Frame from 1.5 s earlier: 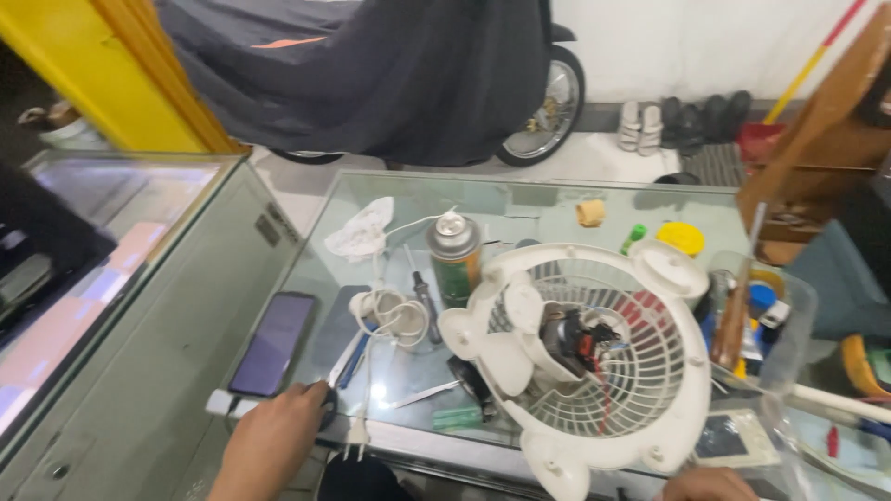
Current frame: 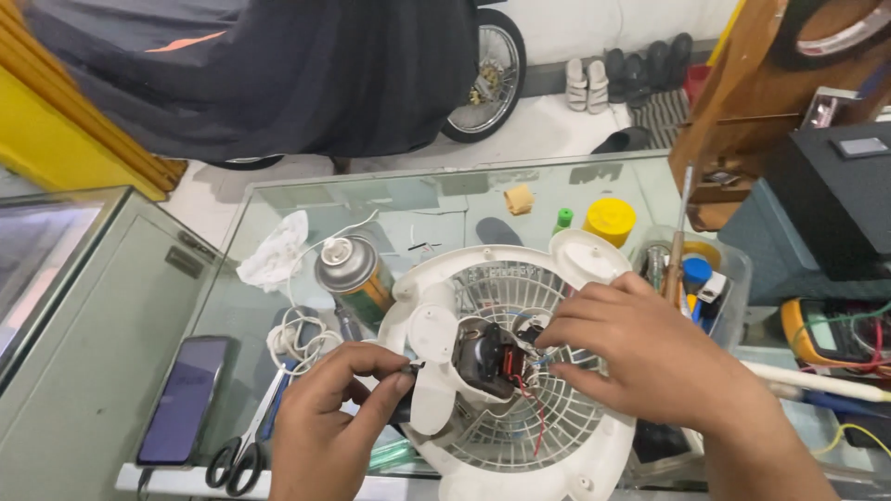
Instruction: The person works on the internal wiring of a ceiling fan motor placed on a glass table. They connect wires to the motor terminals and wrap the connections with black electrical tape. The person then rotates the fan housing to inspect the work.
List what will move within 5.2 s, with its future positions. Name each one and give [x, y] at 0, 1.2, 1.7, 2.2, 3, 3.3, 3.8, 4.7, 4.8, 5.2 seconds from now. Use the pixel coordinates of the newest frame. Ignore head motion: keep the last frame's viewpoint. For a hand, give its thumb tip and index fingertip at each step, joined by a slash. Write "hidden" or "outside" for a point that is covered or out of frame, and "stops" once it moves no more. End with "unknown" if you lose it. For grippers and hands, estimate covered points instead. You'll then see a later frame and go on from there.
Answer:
strip of black tape: [412, 367] hidden hidden hidden [547, 365] [542, 354] [555, 365] [541, 359] [540, 358] [533, 356]
left hand: [401, 378]/[404, 367] [537, 364]/[520, 388] [529, 355]/[513, 371] [541, 355]/[520, 356] [544, 363]/[529, 378] [539, 364]/[520, 373] [542, 362]/[524, 356] [552, 359]/[542, 373] [539, 369]/[536, 370] [523, 355]/[516, 370]
right hand: [550, 370]/[545, 350] [552, 369]/[548, 377] [562, 358]/[571, 358] [548, 366]/[555, 358] [558, 359]/[559, 365] [555, 360]/[557, 363] [556, 355]/[556, 367] [556, 345]/[556, 363] [553, 344]/[559, 365] [550, 358]/[544, 363]

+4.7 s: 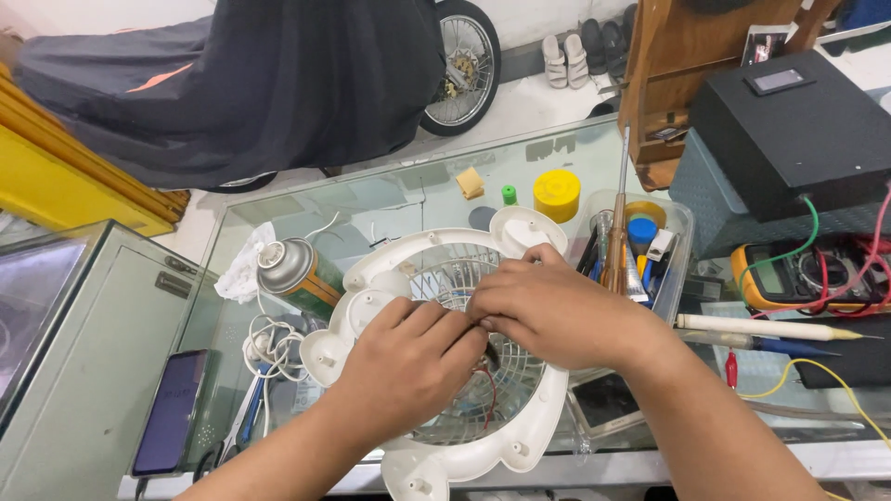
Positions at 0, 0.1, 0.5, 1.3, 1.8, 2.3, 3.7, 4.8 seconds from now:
strip of black tape: [475, 333] [473, 333] [466, 331] [468, 333] [476, 330] [470, 329] [464, 316] [472, 324]
left hand: [469, 330]/[463, 345] [465, 342]/[459, 343] [455, 331]/[452, 347] [457, 332]/[450, 351] [463, 328]/[450, 355] [474, 355]/[461, 361] [462, 341]/[463, 360] [459, 342]/[458, 357]
right hand: [485, 318]/[491, 335] [482, 317]/[493, 337] [479, 331]/[478, 337] [480, 347]/[483, 338] [486, 336]/[504, 339] [485, 326]/[508, 335] [472, 345]/[478, 343] [485, 343]/[493, 346]

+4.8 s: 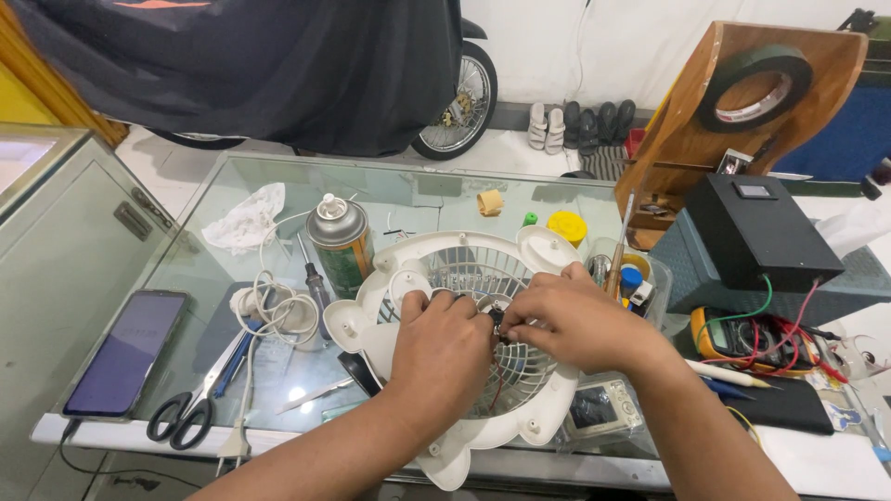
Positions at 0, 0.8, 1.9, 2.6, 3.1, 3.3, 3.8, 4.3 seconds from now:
strip of black tape: [497, 319] hidden hidden [514, 340] [490, 325] stops
left hand: [482, 333]/[476, 347] [495, 332]/[481, 357] [521, 331]/[490, 318] [512, 360]/[492, 331] [473, 343]/[479, 360] [482, 333]/[479, 361] [482, 331]/[471, 342] [474, 317]/[479, 314]
right hand: [509, 337]/[512, 342] [503, 314]/[509, 336] [510, 312]/[487, 304] [514, 305]/[485, 307] [505, 330]/[510, 337] [504, 330]/[528, 343] [501, 321]/[514, 335] [499, 328]/[494, 329]

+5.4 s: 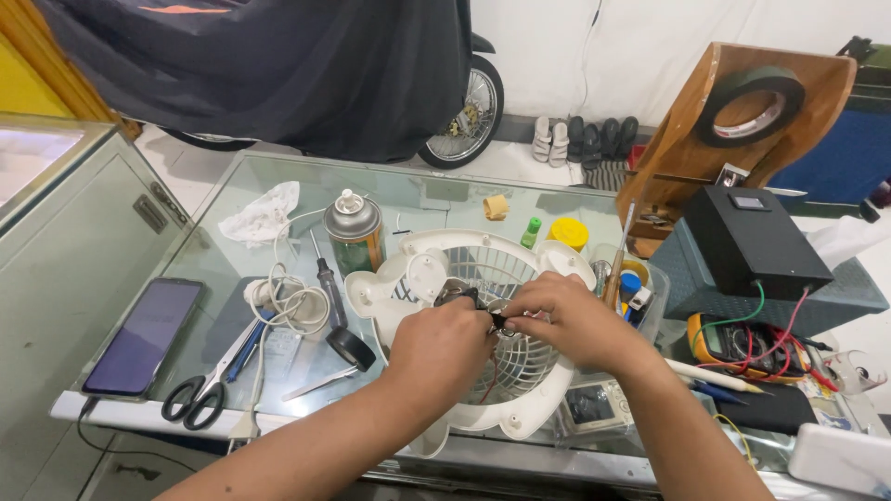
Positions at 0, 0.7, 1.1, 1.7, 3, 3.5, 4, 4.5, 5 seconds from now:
left hand: [488, 335]/[475, 345] [479, 342]/[473, 352] [474, 344]/[469, 358] [479, 345]/[499, 330] [489, 340]/[481, 324] [491, 330]/[501, 318] [469, 326]/[468, 324] [479, 318]/[476, 317] [490, 323]/[488, 330]
right hand: [506, 327]/[500, 325] [506, 332]/[496, 324] [518, 321]/[518, 326] [514, 315]/[520, 327] [514, 310]/[503, 323] [530, 307]/[503, 319] [510, 313]/[507, 324] [512, 314]/[515, 328] [515, 317]/[518, 324]

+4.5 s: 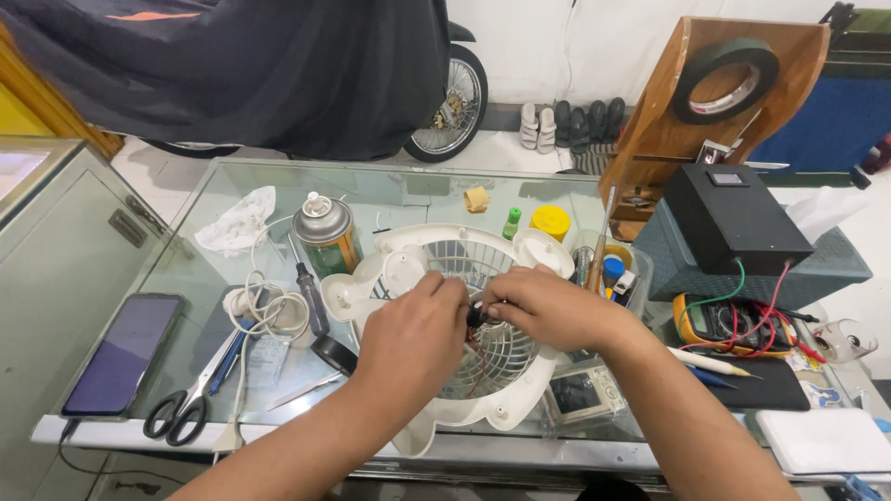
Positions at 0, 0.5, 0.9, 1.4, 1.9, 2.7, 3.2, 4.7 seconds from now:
white fan housing with motor: [454, 324] [455, 324] [456, 326] [456, 326] [458, 325] [451, 327] [458, 330] [467, 311]
left hand: [456, 315]/[454, 314] [469, 319]/[468, 327] [471, 319]/[474, 327] [463, 328]/[465, 323] [465, 322]/[463, 327] [430, 308]/[435, 321] [351, 441]/[369, 448] [473, 301]/[480, 299]
right hand: [490, 309]/[495, 322] [494, 312]/[497, 318] [485, 321]/[494, 326] [490, 310]/[495, 325] [496, 306]/[491, 322] [486, 335]/[480, 332] [474, 340]/[485, 337] [520, 296]/[522, 287]

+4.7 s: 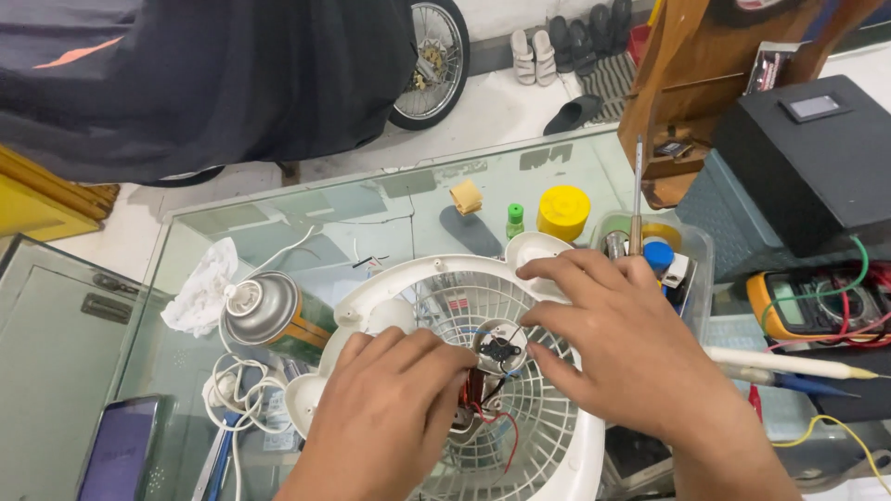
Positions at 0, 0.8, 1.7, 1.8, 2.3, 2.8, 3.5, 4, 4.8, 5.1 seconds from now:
white fan housing with motor: [462, 390] [463, 388] [467, 394] [463, 395] [467, 406] [462, 403] [465, 408] [461, 399] [451, 401] [449, 401]
left hand: [466, 380]/[475, 373] [473, 416]/[472, 420] [442, 394]/[461, 360] [451, 385]/[456, 351] [435, 391]/[446, 367] outside/[520, 479] [471, 343]/[478, 334] [462, 341]/[473, 327] [445, 328]/[451, 331] [445, 330]/[450, 334]
right hand: [530, 349]/[532, 331] [540, 340]/[547, 336] [524, 345]/[535, 336] [520, 347]/[531, 342] [522, 344]/[521, 353] [524, 344]/[502, 340] [540, 394]/[531, 391] [508, 397]/[509, 378] [516, 412]/[492, 389] [507, 411]/[483, 397]

